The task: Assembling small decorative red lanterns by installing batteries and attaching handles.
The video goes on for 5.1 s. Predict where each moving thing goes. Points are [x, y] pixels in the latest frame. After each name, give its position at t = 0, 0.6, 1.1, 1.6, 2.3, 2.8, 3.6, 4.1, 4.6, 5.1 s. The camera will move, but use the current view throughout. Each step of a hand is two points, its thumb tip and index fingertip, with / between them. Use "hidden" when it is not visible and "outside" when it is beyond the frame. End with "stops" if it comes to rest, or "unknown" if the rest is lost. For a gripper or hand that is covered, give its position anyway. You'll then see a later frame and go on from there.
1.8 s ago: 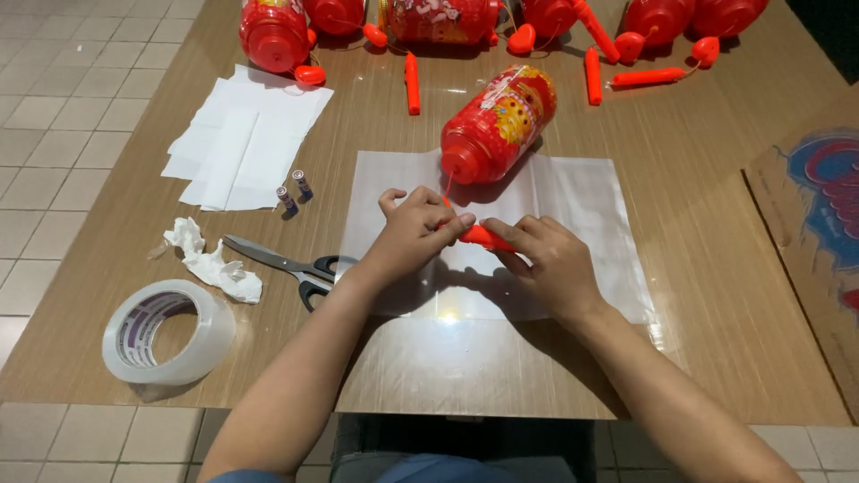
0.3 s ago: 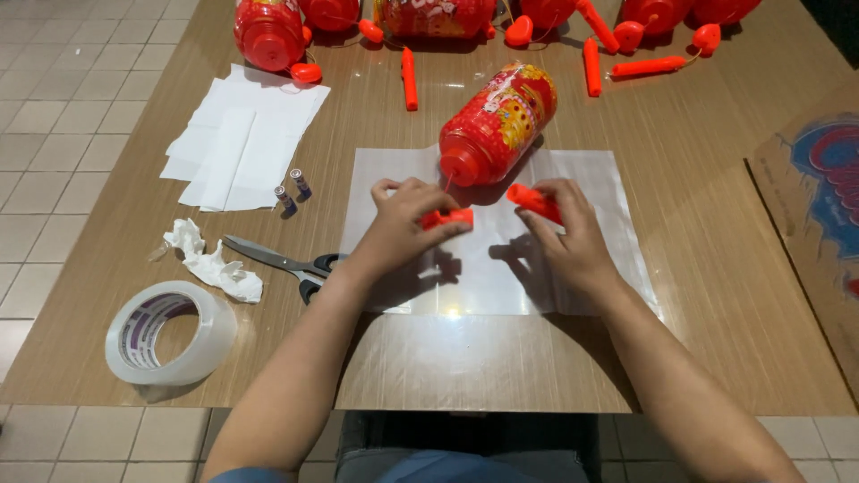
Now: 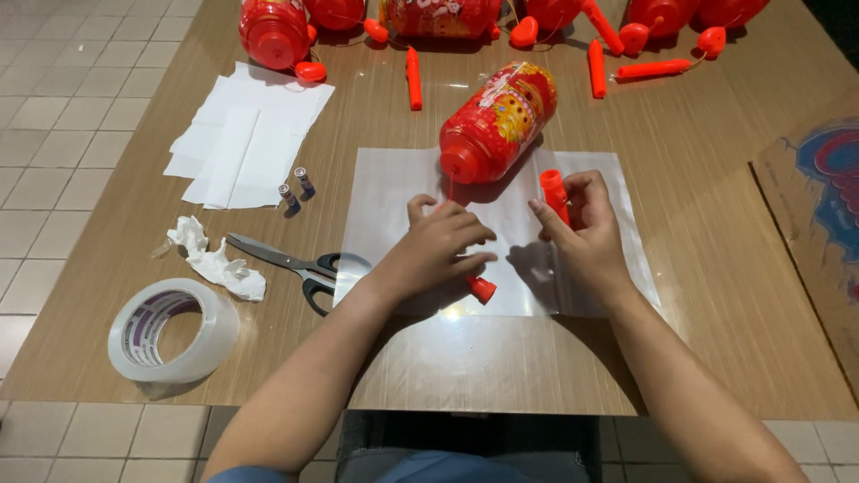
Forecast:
red tube lantern handle: [556, 199] [517, 223] [515, 230] [507, 238] [516, 226] [513, 227] [514, 242] [511, 249] [534, 219] [521, 229]
red handle cap with wired heart: [481, 288] [481, 288] [481, 288] [481, 288] [481, 288] [481, 288] [481, 288] [481, 288] [476, 291] [458, 211]
blue and white AA battery: [305, 182] [305, 177] [305, 174] [456, 197] hidden hidden hidden hidden hidden hidden
blue and white AA battery: [289, 199] [289, 199] [289, 199] [289, 199] [291, 183] [293, 175] [506, 251] [507, 250] [558, 176] [499, 208]
left hand: [494, 257]/[491, 239] [309, 123]/[330, 148] [308, 182]/[303, 172] [460, 197]/[456, 177] [363, 146]/[355, 134] [301, 178]/[290, 168] [510, 246]/[522, 254] [509, 250]/[521, 256] [478, 305]/[488, 280] [467, 225]/[461, 203]
right hand: [535, 204]/[564, 190] [507, 240]/[501, 215] [502, 239]/[500, 215] [490, 251]/[486, 228] [496, 252]/[494, 234] [498, 246]/[495, 230] [500, 251]/[492, 237] [497, 254]/[487, 242] [527, 215]/[517, 202] [503, 240]/[504, 205]

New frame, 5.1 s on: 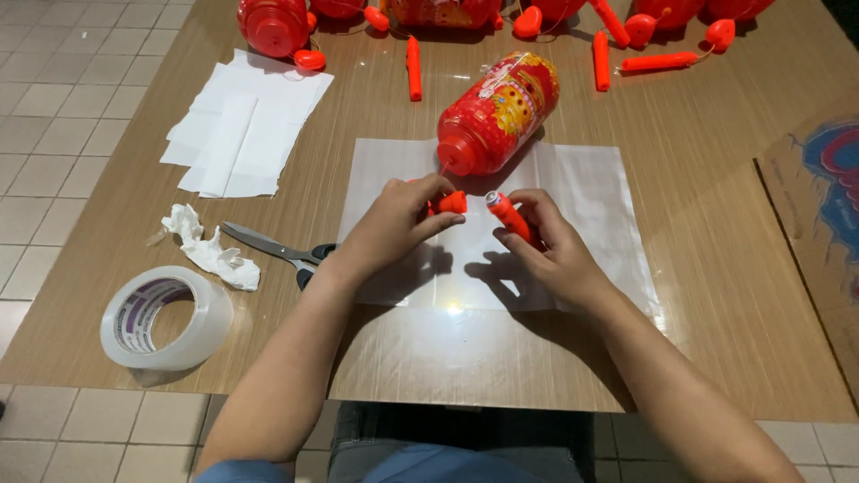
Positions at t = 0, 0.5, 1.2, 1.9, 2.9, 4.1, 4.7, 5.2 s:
red tube lantern handle: [517, 223] [504, 230] [499, 231] [493, 233] [485, 238] [501, 233] [503, 228] [508, 226]
red handle cap with wired heart: [452, 203] [456, 219] [455, 225] [452, 230] [453, 227] [453, 219] stops
left hand: [461, 218]/[456, 195] [461, 236]/[461, 213] [470, 243]/[467, 221] [463, 244]/[458, 233] [465, 244]/[458, 228] [461, 235]/[457, 218] stops
right hand: [498, 234]/[500, 197] [496, 244]/[490, 216] [500, 241]/[492, 219] [499, 239]/[492, 223] [497, 238]/[478, 239] [498, 248]/[496, 228] [502, 242]/[501, 218] [509, 232]/[511, 224]

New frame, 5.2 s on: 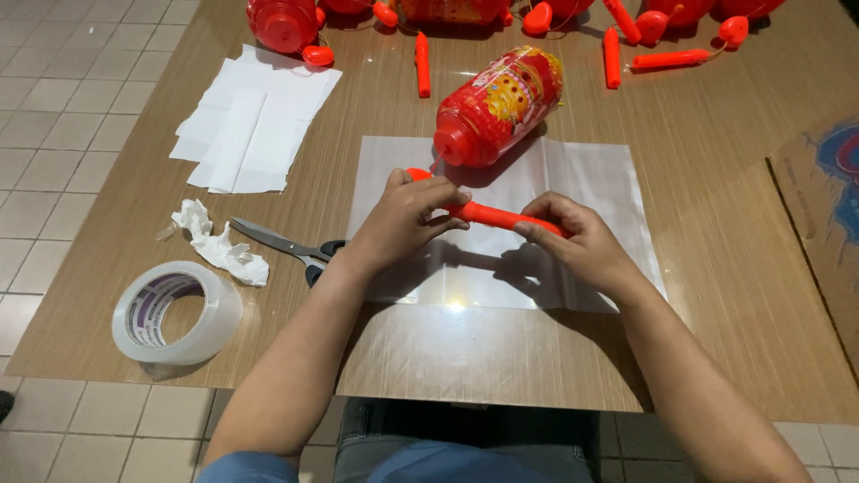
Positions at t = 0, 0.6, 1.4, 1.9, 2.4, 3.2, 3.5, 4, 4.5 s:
red tube lantern handle: [517, 223] [518, 227] [518, 228] [512, 243] [498, 236] [495, 238] [496, 238] [498, 239] [505, 240]
red decorated lantern: [498, 107] [497, 107] [497, 105] [507, 113] [514, 117] [503, 111] [506, 113] [504, 111] [513, 118]
left hand: [470, 227]/[464, 209] [469, 232]/[463, 212] [476, 234]/[470, 220] [481, 221]/[481, 204] [487, 240]/[484, 217] [478, 235]/[474, 211] [479, 235]/[476, 210] [480, 238]/[478, 213] [487, 250]/[485, 220]
right hand: [518, 230]/[520, 221] [515, 229]/[515, 232] [507, 241]/[512, 217] [513, 225]/[495, 254] [497, 231]/[507, 266] [496, 239]/[485, 255] [497, 239]/[488, 255] stops

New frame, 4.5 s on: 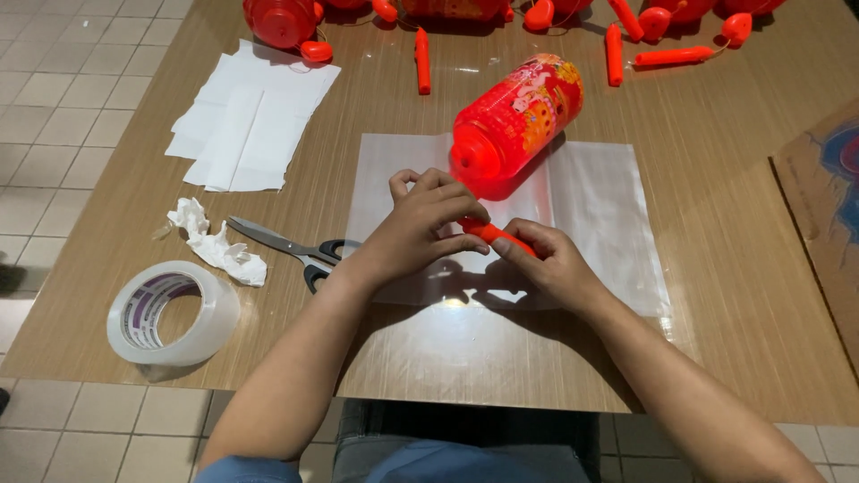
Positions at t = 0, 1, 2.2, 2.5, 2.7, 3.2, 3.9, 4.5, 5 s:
red handle cap with wired heart: [471, 225] [471, 225] [469, 217] [467, 214] [465, 213] stops
red decorated lantern: [517, 118] [514, 115] [502, 106] [503, 107] [510, 113] [506, 111] [507, 112] [507, 110] [515, 120]
left hand: [489, 252]/[488, 221] [491, 251]/[488, 222] [476, 230]/[478, 212] [477, 220]/[467, 210] [475, 218]/[462, 211] [476, 207]/[456, 215] [471, 201]/[447, 236] [478, 217]/[466, 202] [482, 208]/[460, 215]
right hand: [495, 241]/[497, 256] [496, 239]/[499, 256] [512, 238]/[488, 258] [505, 249]/[488, 233] [503, 250]/[502, 220] [499, 241]/[504, 220] [498, 247]/[506, 225] [503, 241]/[488, 221] [498, 258]/[502, 223]

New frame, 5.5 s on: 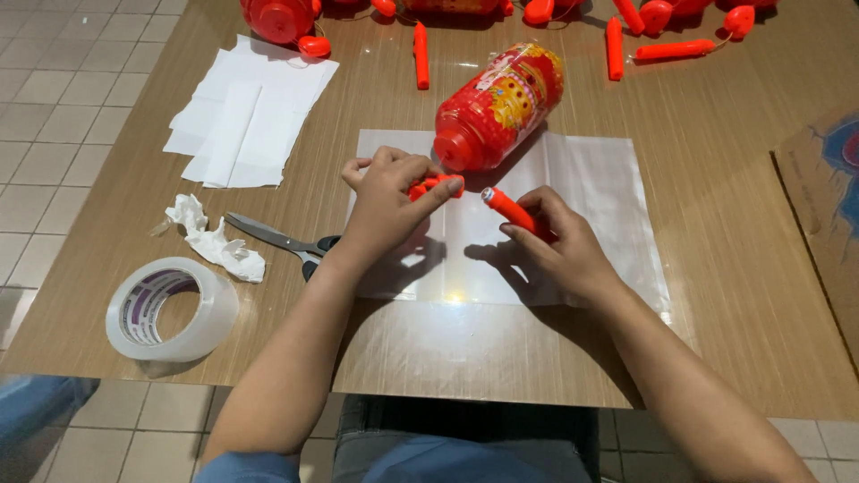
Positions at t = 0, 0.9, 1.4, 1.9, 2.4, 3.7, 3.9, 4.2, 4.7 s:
red tube lantern handle: [517, 215] [518, 215] [557, 188] [574, 178] [592, 169] [570, 181] stops
red handle cap with wired heart: [450, 185] hidden hidden hidden [460, 273] stops
blue and white AA battery: hidden hidden hidden [511, 220] [490, 190] [328, 169] stops
blue and white AA battery: [489, 195] [478, 245] [476, 247] [476, 246] hidden [288, 137] [283, 148] [297, 162] [314, 180]
left hand: [461, 183]/[442, 186] [436, 187]/[519, 206] [426, 183]/[523, 203] [481, 197]/[526, 205] [482, 197]/[494, 194] [307, 152]/[289, 123] [282, 159]/[272, 147] [285, 189]/[302, 194] [320, 193]/[316, 155]
right hand: [505, 232]/[516, 212] [520, 218]/[510, 208] [549, 200]/[540, 188] [573, 189]/[560, 177] [584, 184]/[580, 165] [563, 194]/[569, 175] [560, 195]/[565, 175] stops

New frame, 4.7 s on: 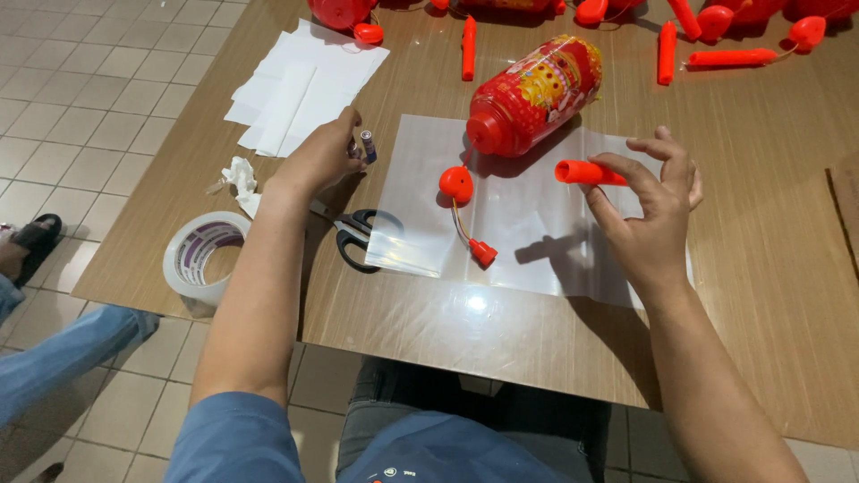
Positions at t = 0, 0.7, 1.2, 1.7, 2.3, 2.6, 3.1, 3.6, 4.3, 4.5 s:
red tube lantern handle: [597, 173] [590, 176] [553, 199] [534, 206] [536, 219] [538, 220] [541, 213] stops
red handle cap with wired heart: [482, 252] [484, 251] [492, 197] [489, 203] [487, 205] [486, 205] [483, 201] stops
left hand: [359, 166]/[359, 130] [478, 260]/[495, 233] [497, 217]/[500, 192] [498, 225]/[503, 199] [493, 225]/[499, 200] [491, 226]/[498, 200] [488, 220]/[494, 195] [486, 215]/[490, 191] stops
right hand: [585, 186]/[593, 167] [572, 192]/[586, 164] [546, 214]/[550, 187] [545, 218]/[540, 201] [536, 225]/[529, 206] [539, 228]/[530, 215] [544, 217]/[538, 208] [541, 233]/[552, 192] [554, 209]/[545, 206] [545, 222]/[544, 209]

